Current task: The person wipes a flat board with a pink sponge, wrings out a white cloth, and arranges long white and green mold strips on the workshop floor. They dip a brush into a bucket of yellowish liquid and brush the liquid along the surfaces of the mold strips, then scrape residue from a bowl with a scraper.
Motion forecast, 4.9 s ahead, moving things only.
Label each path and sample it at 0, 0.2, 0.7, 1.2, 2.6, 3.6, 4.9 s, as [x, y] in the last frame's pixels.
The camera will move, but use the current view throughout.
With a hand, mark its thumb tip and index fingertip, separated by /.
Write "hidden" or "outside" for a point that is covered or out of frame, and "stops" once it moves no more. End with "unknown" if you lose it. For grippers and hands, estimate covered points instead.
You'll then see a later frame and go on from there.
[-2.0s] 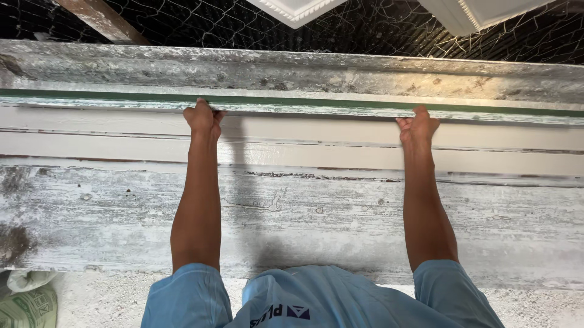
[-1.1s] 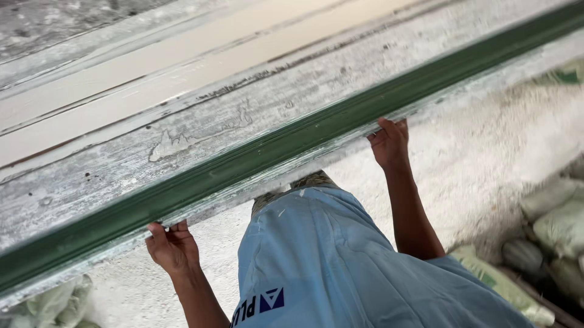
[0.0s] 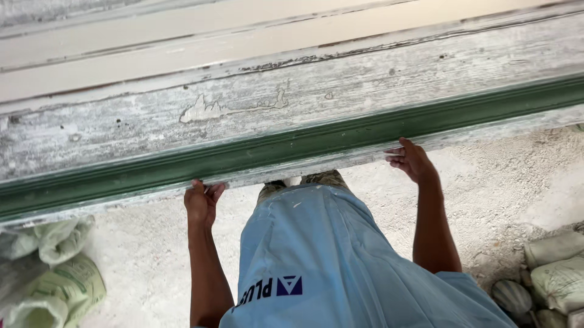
long green mold strip: [306, 146] [303, 147] [325, 141] [325, 141] [325, 141] [277, 146] [219, 159]
left hand: [195, 180]/[206, 178] [195, 183]/[214, 189] [210, 90]/[219, 93] [204, 94]/[211, 96] [189, 33]/[199, 40] [147, 176]/[143, 160] outside
right hand: [401, 139]/[393, 145] [408, 130]/[407, 147] [404, 53]/[397, 55] [414, 55]/[407, 60] [419, 15]/[410, 27] [308, 162]/[305, 160] [244, 175]/[246, 174]

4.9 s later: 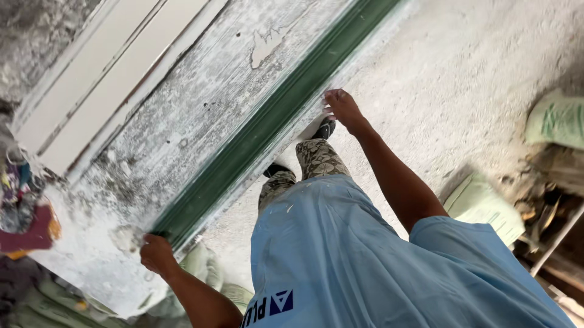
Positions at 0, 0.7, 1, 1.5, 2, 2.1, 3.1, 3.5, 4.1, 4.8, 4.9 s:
long green mold strip: [297, 91] [305, 91] [292, 108] [310, 85] [316, 90] [316, 86] [349, 49] [380, 29] stops
long brown mold strip: [41, 41] [41, 41] [41, 41] [41, 41] [41, 41] [41, 41] [41, 41] [41, 41] [41, 41] outside outside
left hand: [140, 229]/[152, 241] [132, 260]/[158, 266] [113, 266]/[140, 271] [148, 231]/[168, 238] [171, 217]/[176, 227] [170, 216]/[176, 227] [173, 211]/[178, 223] [139, 131]/[121, 137] outside outside outside
right hand: [325, 91]/[323, 94] [338, 81]/[325, 82] [324, 93]/[315, 95] [346, 65]/[338, 79] [341, 74]/[363, 64] [341, 73]/[366, 57] [339, 73]/[365, 59] [337, 28]/outside outside outside outside

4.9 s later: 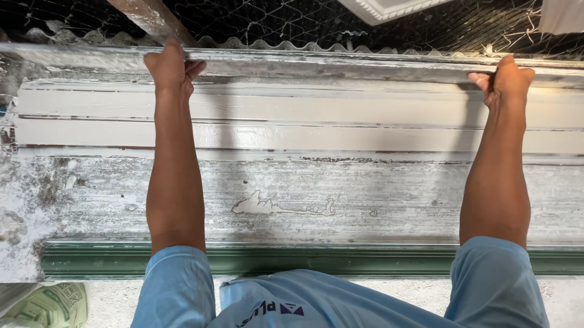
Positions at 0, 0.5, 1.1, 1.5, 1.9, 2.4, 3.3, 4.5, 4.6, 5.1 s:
long brown mold strip: [328, 67] [362, 109] [338, 221] [324, 218] [305, 210] [284, 185] [218, 195] [267, 202] [248, 194] [231, 192]
left hand: [172, 37]/[179, 49] [119, 112]/[128, 104] [145, 251]/[146, 218] [159, 242]/[158, 218] [172, 225]/[176, 206] [183, 202]/[199, 196] [124, 244]/[126, 233] [60, 192]/[63, 194] [61, 187]/[64, 194] [59, 183]/[62, 191]
right hand: [506, 52]/[504, 61] outside/[577, 110] [470, 239]/[479, 238] [453, 232]/[455, 223] [457, 210]/[445, 204] [448, 199]/[427, 205] [217, 206]/[214, 195] [249, 228]/[266, 213] [240, 228]/[265, 216] [226, 217]/[259, 211]

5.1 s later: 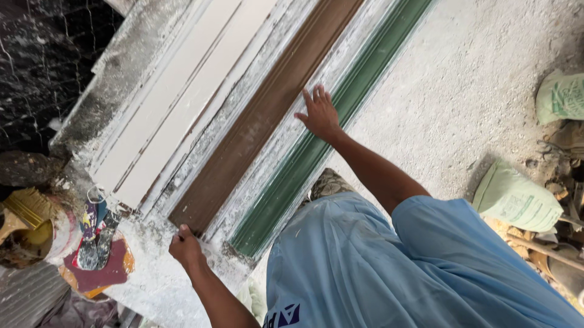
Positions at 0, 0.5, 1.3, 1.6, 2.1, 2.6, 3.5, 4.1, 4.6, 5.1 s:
long green mold strip: [351, 96] [351, 96] [327, 118] stops
long brown mold strip: [274, 98] [258, 121] [267, 91] stops
wide paintbrush with wooden handle: hidden hidden hidden hidden [8, 224] [16, 202] outside outside outside [204, 277]
left hand: [182, 222]/[190, 228] [189, 221]/[191, 229] [235, 228]/[238, 239] [197, 230]/[198, 226] [14, 245]/[37, 239] outside/[3, 192] outside outside outside [200, 290]/[192, 273]
right hand: [291, 114]/[303, 84] [311, 122]/[317, 99] [327, 127]/[344, 98] [294, 159]/[293, 139] [196, 217]/[184, 206] [201, 221]/[192, 214] [185, 235]/[175, 232] [167, 249]/[163, 245] [211, 248]/[207, 250] [266, 174]/[261, 173]

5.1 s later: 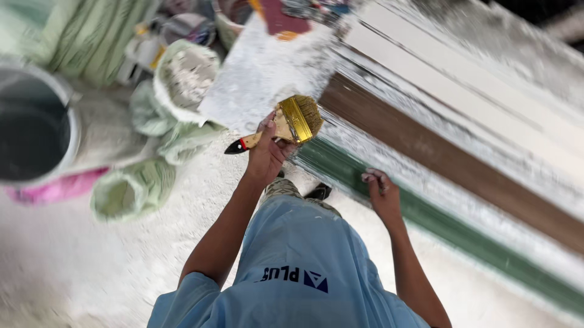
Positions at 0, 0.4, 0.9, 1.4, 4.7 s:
wide paintbrush with wooden handle: [281, 126] [357, 162] [417, 237] outside outside
left hand: [269, 123]/[277, 111] [338, 169]/[355, 163] [399, 234]/[412, 242] outside outside
right hand: [372, 178]/[369, 171] [364, 243]/[365, 237] [360, 284]/[364, 278] outside outside

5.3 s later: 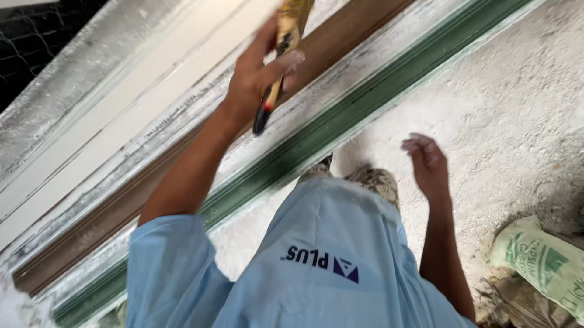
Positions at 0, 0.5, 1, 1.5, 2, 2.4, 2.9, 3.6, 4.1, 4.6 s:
wide paintbrush with wooden handle: [283, 53] [144, 200] [31, 305] outside outside [49, 287] [86, 320] [158, 266] [235, 207] [344, 129]
left hand: [295, 64]/[298, 31] [155, 189]/[157, 188] [26, 290]/[33, 289] outside outside [51, 290]/[65, 277] [86, 324]/[88, 316] [156, 273]/[159, 263] [242, 213]/[232, 203] [355, 137]/[344, 124]
right hand: [413, 146]/[411, 135] [322, 233]/[323, 221] [266, 270]/[268, 260] [173, 298]/[175, 288] [183, 300]/[187, 289] [164, 305]/[167, 294] [174, 302]/[177, 292] [190, 303]/[195, 293] [271, 285]/[273, 275] [374, 220]/[373, 212]

